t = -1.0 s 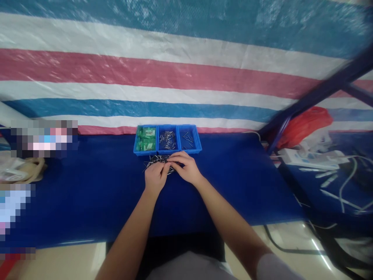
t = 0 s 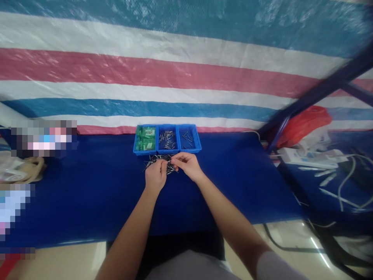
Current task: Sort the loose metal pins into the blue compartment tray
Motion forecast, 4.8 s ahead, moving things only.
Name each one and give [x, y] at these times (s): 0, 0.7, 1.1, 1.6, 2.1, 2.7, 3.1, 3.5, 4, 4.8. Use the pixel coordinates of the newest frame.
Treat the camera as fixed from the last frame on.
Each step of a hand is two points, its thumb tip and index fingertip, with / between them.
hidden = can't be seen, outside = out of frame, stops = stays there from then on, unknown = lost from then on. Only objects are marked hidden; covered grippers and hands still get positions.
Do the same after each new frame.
small metal pin: [171, 161] [173, 147] hidden hidden hidden hidden hidden hidden hidden hidden
left hand: [164, 163]/[166, 163] [165, 163]/[167, 162] [166, 164]/[167, 163] [167, 165]/[167, 165] [166, 165]/[166, 168] [165, 165]/[166, 169] [169, 167]/[169, 170] [170, 167]/[170, 170] [171, 170]/[171, 173] [171, 168]/[172, 165]
right hand: [171, 161]/[171, 159] [176, 156]/[174, 144] [175, 160]/[170, 160] [173, 162]/[171, 162] [172, 173]/[171, 171] [171, 173]/[171, 172] [174, 173]/[173, 174] [174, 173]/[175, 175] [175, 173]/[175, 174] [176, 167]/[175, 167]

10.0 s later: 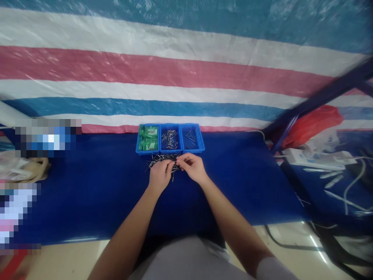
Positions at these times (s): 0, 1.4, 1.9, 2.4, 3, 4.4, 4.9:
small metal pin: [177, 162] [181, 154] [193, 139] hidden hidden hidden hidden
small metal pin: hidden hidden hidden hidden hidden [172, 159] [160, 157]
left hand: [173, 164]/[173, 164] [182, 172]/[185, 175] unknown
right hand: [177, 161]/[178, 161] [183, 156]/[181, 152] [196, 140]/[193, 138] [187, 135]/[187, 139] [176, 138]/[170, 136] [177, 160]/[173, 157] [179, 171]/[181, 174]

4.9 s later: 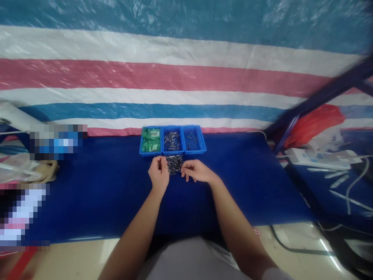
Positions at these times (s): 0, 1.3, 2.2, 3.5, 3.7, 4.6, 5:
small metal pin: [163, 157] [176, 157] stops
left hand: [164, 159]/[165, 159] [172, 161]/[171, 158] [172, 161]/[172, 159] [172, 161]/[172, 159] [172, 161]/[173, 161] [173, 162]/[173, 163] [174, 162]/[174, 160]
right hand: [182, 170]/[183, 173] [181, 158]/[180, 157] [180, 160]/[178, 158] [180, 159]/[178, 157] [180, 160]/[178, 157] [178, 161]/[177, 159] [180, 160]/[177, 161]

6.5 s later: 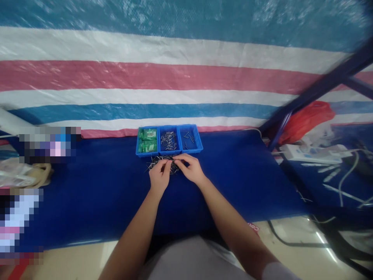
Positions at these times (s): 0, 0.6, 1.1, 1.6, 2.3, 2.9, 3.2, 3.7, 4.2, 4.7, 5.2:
right hand: [176, 162]/[173, 159] [176, 161]/[172, 159] [176, 160]/[173, 156] [176, 161]/[175, 162] [174, 163]/[172, 161] [176, 161]/[174, 165] [176, 161]/[174, 164] [176, 160]/[174, 161] [174, 163]/[172, 162] [175, 162]/[173, 162] [177, 159]/[176, 151]

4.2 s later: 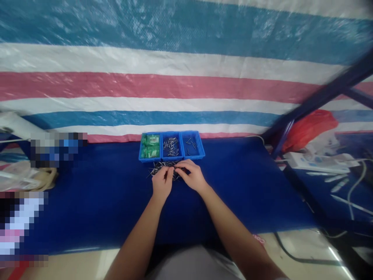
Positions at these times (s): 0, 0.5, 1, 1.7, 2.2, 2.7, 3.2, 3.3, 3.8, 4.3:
small metal pin: [174, 167] [176, 167] [179, 160] [179, 164] [178, 166] [179, 165] [176, 156] hidden hidden hidden
left hand: [172, 168]/[173, 171] [174, 170]/[174, 167] [178, 171]/[178, 166] [171, 169]/[171, 166] [168, 168]/[170, 167] [170, 168]/[170, 165] [166, 167]/[166, 166] stops
right hand: [177, 169]/[174, 167] [177, 167]/[176, 167] [180, 164]/[179, 156] [180, 164]/[181, 163] [179, 166]/[179, 165] [180, 165]/[180, 164] [180, 165]/[178, 156] [179, 167]/[178, 152] [176, 171]/[171, 170] [177, 169]/[173, 167]

